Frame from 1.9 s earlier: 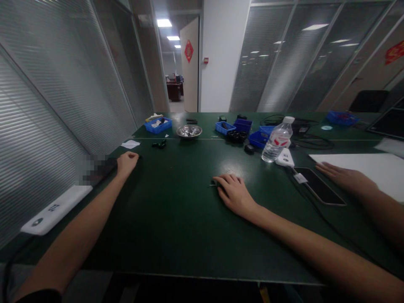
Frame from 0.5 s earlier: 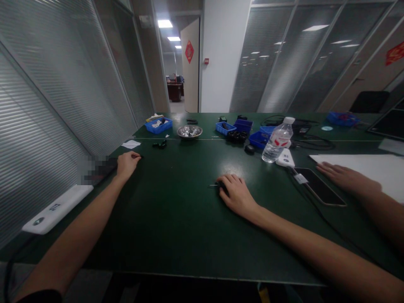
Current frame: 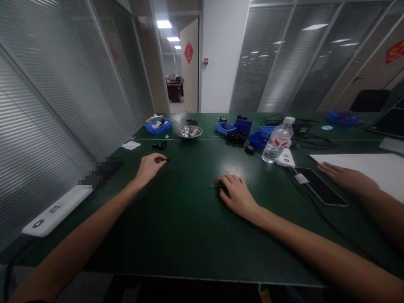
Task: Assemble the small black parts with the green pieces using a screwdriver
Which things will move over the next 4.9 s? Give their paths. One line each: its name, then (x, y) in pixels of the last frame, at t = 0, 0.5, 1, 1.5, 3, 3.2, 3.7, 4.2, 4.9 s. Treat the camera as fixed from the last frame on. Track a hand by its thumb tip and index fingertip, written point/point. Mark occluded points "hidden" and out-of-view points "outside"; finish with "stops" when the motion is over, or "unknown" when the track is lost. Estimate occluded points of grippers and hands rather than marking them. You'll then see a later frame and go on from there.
small screwdriver with dark handle: (220, 185) (222, 186) (222, 185) (221, 186) (221, 186) (221, 186) (221, 186) (220, 192) (220, 198)
small black part with green piece: (164, 160) (204, 199) (203, 199) (205, 199) (207, 201) (206, 198) (202, 195) stops
left hand: (165, 163)/(166, 159) (205, 203)/(210, 192) (205, 203)/(208, 198) (204, 206)/(208, 197) (203, 205)/(209, 200) (205, 204)/(209, 197) (202, 198)/(206, 192) stops
right hand: (222, 190)/(217, 182) (223, 190)/(217, 183) (223, 191)/(216, 183) (214, 206)/(211, 197) (215, 205)/(212, 198) (214, 203)/(212, 196) (223, 191)/(216, 182) (220, 196)/(215, 191) (216, 200)/(213, 197)

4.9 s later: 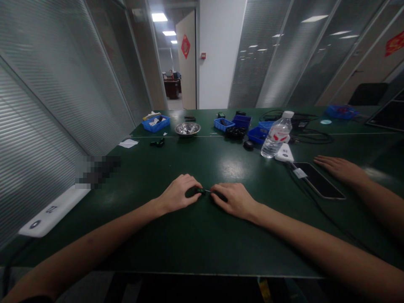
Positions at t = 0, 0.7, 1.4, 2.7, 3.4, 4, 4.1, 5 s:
right hand: (214, 197)/(211, 194) (214, 197)/(212, 197) (211, 199)/(212, 199) (215, 189)/(214, 185) (212, 197)/(209, 191) stops

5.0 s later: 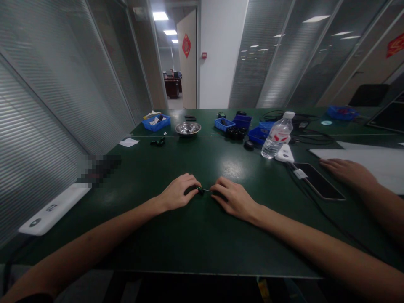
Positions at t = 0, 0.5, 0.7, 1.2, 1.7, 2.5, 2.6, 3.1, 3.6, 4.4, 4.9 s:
small black part with green piece: (198, 190) (198, 190) (199, 190) (203, 193) (203, 193) (201, 195) (201, 194) (201, 196) (197, 188) (128, 155) (131, 156)
left hand: (198, 192)/(202, 189) (197, 191)/(202, 190) (198, 192)/(202, 189) (201, 196)/(207, 193) (201, 197)/(210, 185) (196, 194)/(209, 191) (196, 192)/(206, 189) (195, 183)/(200, 182) (198, 192)/(203, 187) (134, 154)/(131, 155) (130, 151)/(128, 150)
right hand: (215, 197)/(211, 192) (216, 196)/(210, 192) (216, 196)/(210, 192) (214, 199)/(208, 194) (216, 194)/(212, 190) (219, 188)/(212, 182) stops

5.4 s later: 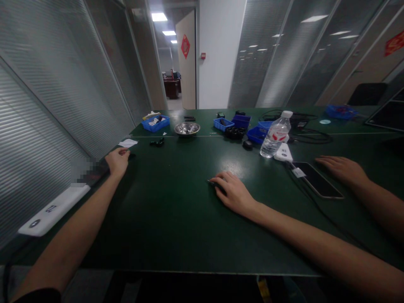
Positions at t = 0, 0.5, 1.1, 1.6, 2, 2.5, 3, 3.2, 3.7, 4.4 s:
left hand: (129, 152)/(128, 149) (131, 155)/(130, 155) (131, 156)/(129, 155) (130, 155)/(129, 156) (134, 157)/(133, 159) (133, 155)/(133, 154) (133, 155)/(133, 155) (134, 155)/(133, 155) (134, 156)/(134, 156) (134, 156)/(130, 151)

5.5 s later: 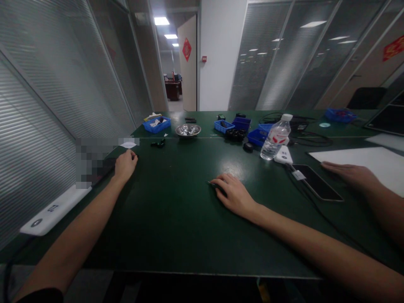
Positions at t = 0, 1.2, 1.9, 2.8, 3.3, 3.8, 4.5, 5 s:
small black part with green piece: (133, 157) (201, 191) (202, 188) (205, 192) (202, 184) (199, 188) (198, 189) (200, 192)
left hand: (137, 157)/(135, 157) (205, 196)/(206, 189) (201, 194)/(206, 179) (199, 200)/(207, 196) (199, 188)/(204, 179) (201, 193)/(204, 189) (202, 193)/(205, 189) (203, 194)/(206, 192)
right hand: (218, 190)/(211, 183) (217, 195)/(209, 186) (219, 188)/(214, 180) (219, 188)/(212, 182) (219, 192)/(212, 184) (216, 193)/(211, 186) (214, 195)/(212, 191) (214, 197)/(212, 194)

